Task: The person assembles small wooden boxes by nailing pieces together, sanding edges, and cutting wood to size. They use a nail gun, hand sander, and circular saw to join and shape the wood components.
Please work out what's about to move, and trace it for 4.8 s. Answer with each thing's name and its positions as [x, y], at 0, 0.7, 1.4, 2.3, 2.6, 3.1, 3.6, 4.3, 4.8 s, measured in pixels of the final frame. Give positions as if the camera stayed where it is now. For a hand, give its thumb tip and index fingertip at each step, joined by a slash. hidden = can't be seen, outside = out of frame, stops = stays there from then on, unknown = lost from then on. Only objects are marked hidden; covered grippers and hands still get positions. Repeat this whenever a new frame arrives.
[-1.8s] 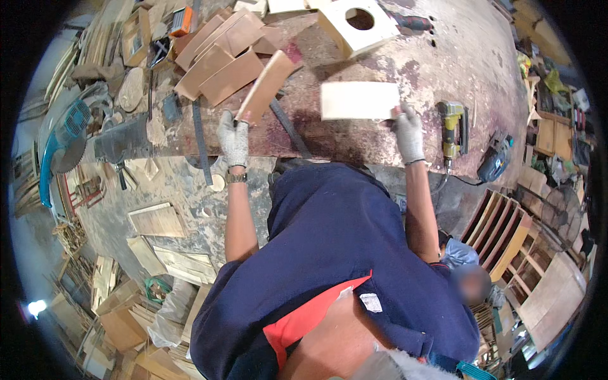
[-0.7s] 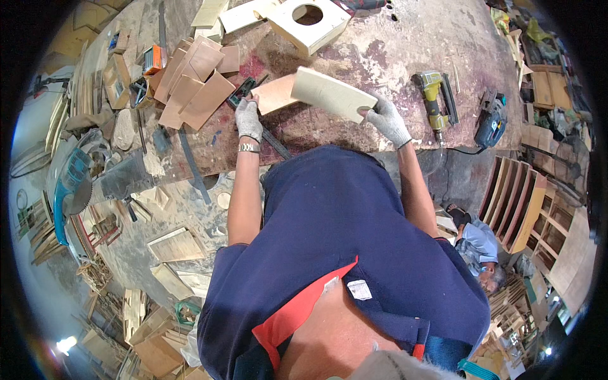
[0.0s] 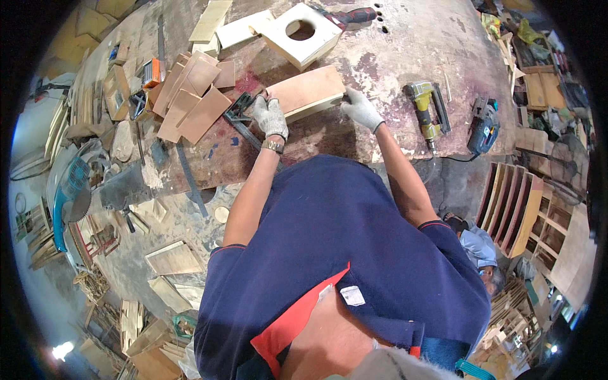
brown plywood panel: [306, 89] [312, 87] [309, 78] [308, 84] stops
left hand: [270, 95]/[270, 93] [281, 132]/[282, 113] [285, 104]/[283, 101] [271, 103]/[271, 106] [276, 103]/[280, 108] [286, 85]/[283, 87] [284, 84]/[283, 86] [285, 85]/[282, 85] [283, 88]/[278, 84]
right hand: [339, 102]/[336, 92] [345, 83]/[339, 87] [343, 77]/[338, 79] [341, 79]/[339, 87] [340, 81]/[336, 88] [338, 84]/[334, 88] [344, 94]/[339, 84] [349, 96]/[347, 85] [343, 95]/[346, 97]

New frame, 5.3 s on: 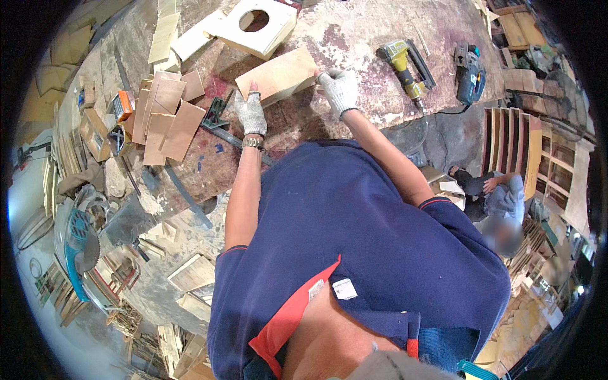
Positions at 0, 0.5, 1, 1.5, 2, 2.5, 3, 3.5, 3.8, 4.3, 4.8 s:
pale cream wooden board: [287, 92] [287, 92] [287, 93] [288, 92] [292, 92] [294, 89] [294, 89] [295, 90] [296, 88] [318, 101] [317, 102]
brown plywood panel: [276, 74] [276, 74] [276, 74] [278, 74] [281, 75] [283, 73] [282, 73] [283, 74] [283, 72] [306, 80] [306, 80]
yellow pneumatic nail gun: [407, 66] [407, 66] [407, 66] [407, 66] [371, 76] [354, 83] [344, 83] [336, 84] [339, 82] [386, 107] [389, 111]
left hand: [253, 82]/[249, 80] [254, 82]/[248, 80] [255, 82]/[249, 81] [256, 84]/[251, 83] [261, 83]/[258, 84] [262, 80]/[259, 83] [262, 80]/[260, 80] [265, 80]/[261, 81] [266, 80]/[262, 79] [289, 103]/[283, 95] [285, 105]/[280, 94]
right hand: [317, 72]/[317, 78] [316, 73]/[316, 78] [317, 72]/[317, 79] [383, 64]/[405, 54] [376, 77]/[373, 68] [358, 83]/[361, 64] [347, 79]/[349, 66] [337, 81]/[342, 62] [341, 76]/[343, 65] [387, 108]/[392, 91] [388, 110]/[393, 97]

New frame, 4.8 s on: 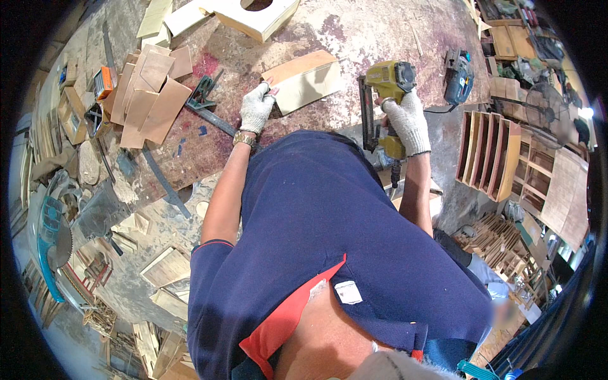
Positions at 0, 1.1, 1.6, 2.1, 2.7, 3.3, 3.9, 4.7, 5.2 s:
brown plywood panel: [299, 66] [312, 80] [311, 80] [314, 79] [313, 80] [313, 80] [307, 80] [302, 79] [301, 77]
yellow pneumatic nail gun: [387, 102] [354, 108] [353, 109] [375, 101] [366, 103] [358, 105] [347, 107] [335, 111] [341, 107]
left hand: [276, 90]/[270, 79] [289, 109]/[291, 89] stops
right hand: [384, 101]/[389, 89] [353, 109]/[360, 91] [352, 110]/[360, 91] [375, 101]/[380, 83] [371, 105]/[372, 85] [358, 107]/[363, 88] [344, 109]/[356, 92] [332, 114]/[348, 97] [340, 107]/[344, 91]

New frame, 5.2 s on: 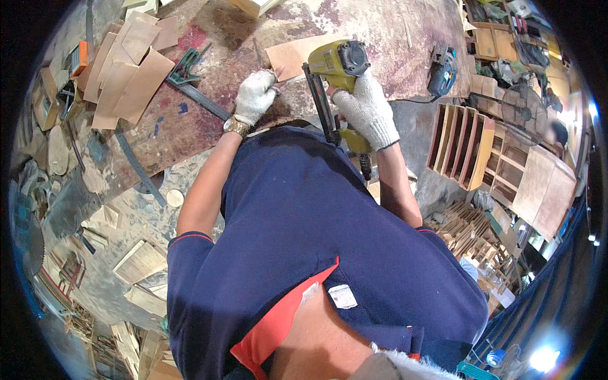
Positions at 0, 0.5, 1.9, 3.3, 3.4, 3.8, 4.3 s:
pale cream wooden board: hidden [294, 66] hidden [262, 46] [263, 45] [261, 45] [267, 44]
brown plywood panel: [293, 56] [295, 40] [304, 63] hidden hidden [260, 68] [267, 64]
brown plywood panel: [143, 85] [143, 85] [143, 85] [143, 85] [143, 85] [143, 85] [169, 59]
yellow pneumatic nail gun: [337, 88] [344, 89] [344, 98] [365, 49] stops
left hand: [277, 86]/[282, 67] [255, 39]/[259, 51] [279, 62]/[278, 60] [189, 78]/[198, 73] [192, 80]/[198, 76] [131, 104]/[120, 122] [137, 97]/[132, 95]
right hand: [336, 88]/[341, 72] [340, 89]/[346, 72] [346, 101]/[350, 79] [300, 42]/[291, 42] [302, 42]/[293, 42] [301, 31]/[292, 37] [326, 45]/[316, 42]

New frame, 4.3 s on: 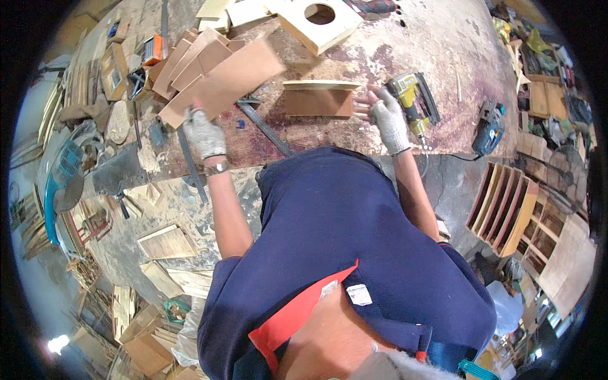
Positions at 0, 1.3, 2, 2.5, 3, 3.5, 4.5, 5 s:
brown plywood panel: [236, 78] [349, 134] [329, 134] [333, 140] [322, 108] stops
left hand: [202, 104]/[198, 101] [317, 134]/[307, 127] [301, 126]/[290, 117] [304, 132]/[295, 121] [289, 100]/[282, 95] [287, 99]/[275, 91] [285, 105]/[276, 100] [335, 130]/[339, 88]
right hand: [375, 92]/[368, 87] [392, 110]/[386, 122] [385, 96]/[380, 104] [365, 115]/[365, 117] [363, 101]/[364, 94] [355, 96]/[358, 92] [358, 100]/[361, 97] [357, 101]/[360, 100]

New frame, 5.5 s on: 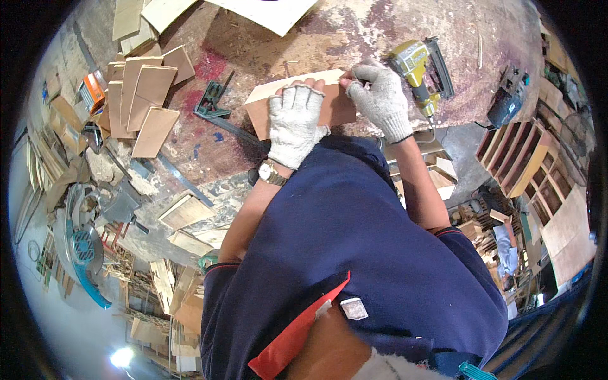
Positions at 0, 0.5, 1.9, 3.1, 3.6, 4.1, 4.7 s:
pale cream wooden board: [295, 81] [294, 81] [304, 79] hidden hidden hidden [307, 87]
brown plywood panel: [302, 108] [301, 107] [308, 105] [310, 100] [310, 100] [331, 97] [315, 107]
yellow pneumatic nail gun: [421, 72] [421, 72] [421, 72] [390, 116] [388, 115] [419, 135] [378, 132]
left hand: [322, 127]/[321, 81] [323, 127]/[319, 80] [318, 127]/[309, 80] [333, 117]/[327, 75] [334, 115]/[328, 74] [332, 119]/[312, 75] [305, 129]/[279, 95]
right hand: [343, 82]/[348, 77] [349, 66]/[351, 76] [346, 91]/[349, 85] [384, 121]/[393, 104] [389, 119]/[402, 99] [409, 138]/[418, 121] [371, 141]/[381, 120]

